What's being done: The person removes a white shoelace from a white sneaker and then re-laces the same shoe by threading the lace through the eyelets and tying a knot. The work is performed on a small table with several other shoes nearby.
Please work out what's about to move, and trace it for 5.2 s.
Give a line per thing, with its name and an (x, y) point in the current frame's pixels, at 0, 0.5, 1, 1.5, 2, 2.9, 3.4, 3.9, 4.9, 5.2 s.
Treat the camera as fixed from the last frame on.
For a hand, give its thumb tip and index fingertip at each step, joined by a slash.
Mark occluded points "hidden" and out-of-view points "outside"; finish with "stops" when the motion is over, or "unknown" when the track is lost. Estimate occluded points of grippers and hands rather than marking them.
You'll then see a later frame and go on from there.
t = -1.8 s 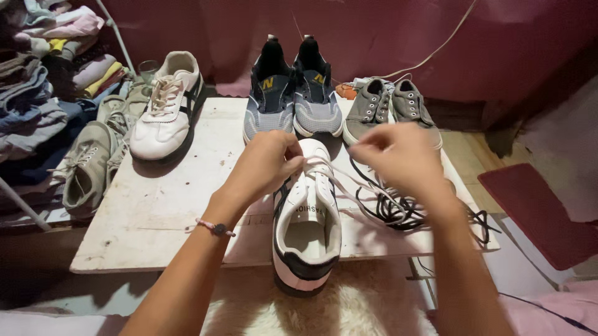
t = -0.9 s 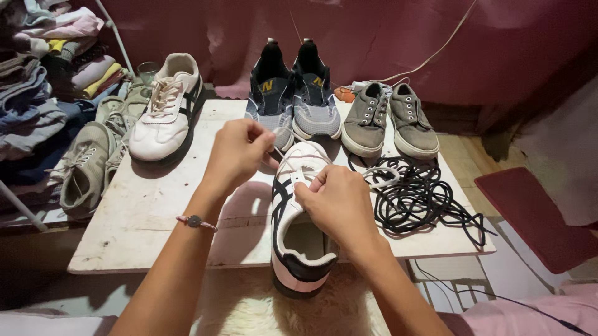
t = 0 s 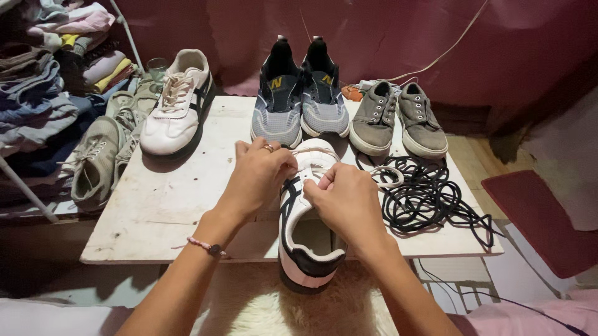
white shoelace: (312, 165) (302, 165) (312, 163) (309, 165) (309, 165) (314, 164) (301, 161) (302, 159) (317, 154) (316, 152)
left hand: (293, 170)/(293, 168) (261, 156)/(255, 155) (297, 170)/(297, 155) (286, 164)/(281, 162) (293, 166)/(288, 159) (298, 169)/(299, 161) (267, 155)/(268, 159) (266, 149)/(263, 152) (300, 169)/(298, 169) (290, 153)/(287, 153)

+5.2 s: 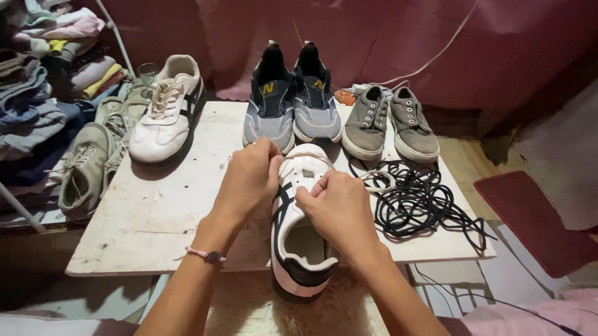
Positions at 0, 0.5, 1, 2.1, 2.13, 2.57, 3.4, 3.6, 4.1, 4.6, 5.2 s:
white sneaker with black stripes: (304, 222) (306, 222) (306, 222) (306, 222) (306, 222) (308, 225) (266, 133) (215, 116) (198, 85) (211, 107) (211, 107)
white sneaker with black stripes: (167, 111) (167, 111) (167, 111) (167, 111) (167, 111) (167, 111) (167, 111) (167, 111) (167, 111) (173, 105) (178, 100)
white shoelace: (305, 157) (287, 155) (359, 35) (441, 173) (444, 172) (403, 197) (415, 188) stops
left hand: (280, 157)/(277, 158) (259, 104)/(264, 105) (291, 108)/(267, 66) (329, 185)/(344, 176) (326, 193)/(341, 185) (315, 223)/(337, 210) (220, 103)/(231, 101) (173, 80)/(178, 86) (166, 52)/(157, 56) (197, 71)/(194, 63) (197, 66)/(175, 61)
right hand: (300, 191)/(318, 201) (309, 153)/(310, 148) (409, 3)/(400, 7) (483, 75)/(480, 80) (487, 76)/(485, 81) (383, 157)/(382, 155) (327, 163)/(323, 165) (304, 148)/(301, 135) (247, 155)/(254, 120) (251, 155)/(260, 124) (257, 157)/(262, 126)

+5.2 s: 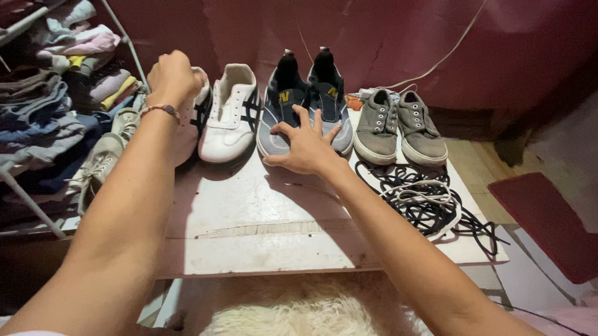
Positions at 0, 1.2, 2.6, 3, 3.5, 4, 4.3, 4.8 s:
white sneaker with black stripes: (190, 114) (306, 108) (328, 239) (327, 235) (331, 239) (328, 240) (328, 239) (308, 239)
off-white shoelace: hidden hidden (316, 200) (323, 212) (325, 211) (326, 199) (326, 196) (312, 194)
left hand: (207, 80)/(186, 75) (298, 109)/(302, 98) (290, 246)/(316, 253) (323, 203)/(312, 198) (325, 214)/(317, 198) (319, 201)/(308, 203) (320, 211)/(315, 207) (307, 192)/(305, 178)
right hand: (267, 167)/(271, 136) (334, 183)/(333, 177) (329, 216)/(331, 197) (341, 204)/(331, 193) (330, 199)/(327, 196) (345, 160)/(337, 162) (352, 149)/(348, 143) (317, 208)/(314, 207)

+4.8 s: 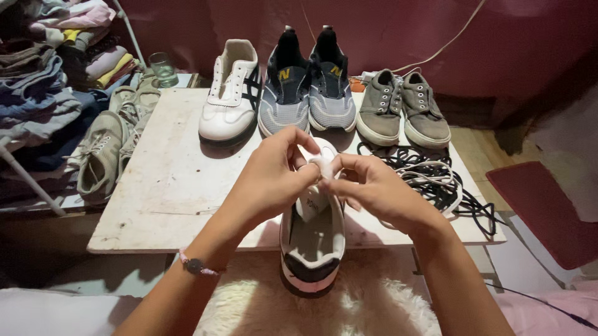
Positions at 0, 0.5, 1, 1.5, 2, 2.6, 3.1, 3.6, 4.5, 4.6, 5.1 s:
off-white shoelace: (322, 168) (315, 173) (303, 174) (311, 176) (306, 174) (304, 175) (303, 175) (302, 171) (306, 179) (306, 177) (312, 173)
left hand: (315, 168)/(313, 154) (218, 101)/(220, 101) (278, 165)/(274, 166) (303, 181)/(294, 183) (293, 164)/(283, 160) (293, 179)/(285, 186) (272, 167)/(259, 166) (297, 179)/(291, 196) (284, 179)/(260, 166) (290, 184)/(280, 182) (266, 179)/(267, 178)
right hand: (324, 185)/(321, 184) (413, 128)/(410, 138) (306, 185)/(296, 166) (313, 189)/(307, 160) (316, 191)/(308, 160) (316, 192)/(308, 161) (316, 193)/(309, 163) (316, 191)/(310, 162) (319, 193)/(310, 164) (315, 191)/(308, 162) (341, 186)/(338, 181)

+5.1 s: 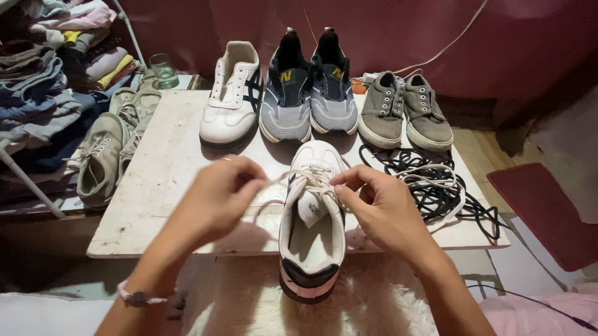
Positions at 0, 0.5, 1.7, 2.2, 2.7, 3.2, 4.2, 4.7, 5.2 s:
off-white shoelace: (308, 179) (313, 180) (318, 177) (326, 188) (324, 189) (320, 183) (320, 177) (329, 188) (324, 185)
left hand: (263, 185)/(263, 184) (256, 156)/(258, 155) (310, 175)/(306, 162) (322, 192)/(323, 197) (312, 186)/(318, 175) (318, 172)/(328, 160) (313, 177)/(317, 160) (320, 191)/(320, 194) (317, 194)/(314, 184)
right hand: (338, 192)/(335, 187) (335, 199)/(336, 206) (327, 217)/(333, 206) (329, 219)/(339, 211) (328, 218)/(337, 207) (330, 221)/(339, 213) (328, 220)/(337, 210) stops

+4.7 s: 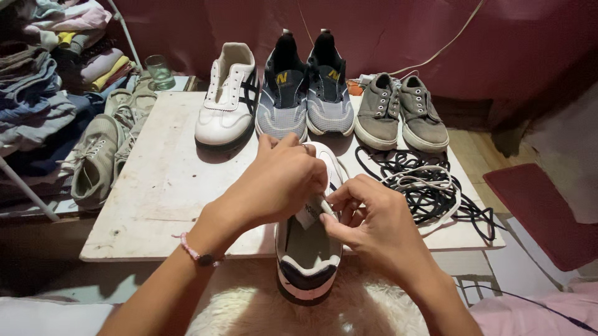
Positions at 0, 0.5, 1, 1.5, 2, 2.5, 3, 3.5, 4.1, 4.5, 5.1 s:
off-white shoelace: (324, 188) (319, 184) (301, 179) (292, 176) (318, 184) (308, 178) (303, 190) (306, 189) (309, 178) (301, 191) (309, 174)
left hand: (315, 190)/(315, 194) (312, 194)/(309, 183) (251, 91)/(257, 93) (226, 93)/(232, 93) (244, 144)/(258, 156) (306, 191)/(281, 192) (300, 191)/(281, 190) (305, 201)/(287, 194) stops
right hand: (324, 219)/(335, 208) (322, 218)/(330, 208) (327, 192)/(327, 194) (303, 188)/(310, 194) (441, 153)/(456, 150) (305, 183)/(299, 174) (305, 179)/(304, 174) (300, 181)/(294, 178) (315, 167)/(315, 159) (297, 189)/(289, 180) (317, 151)/(318, 146)

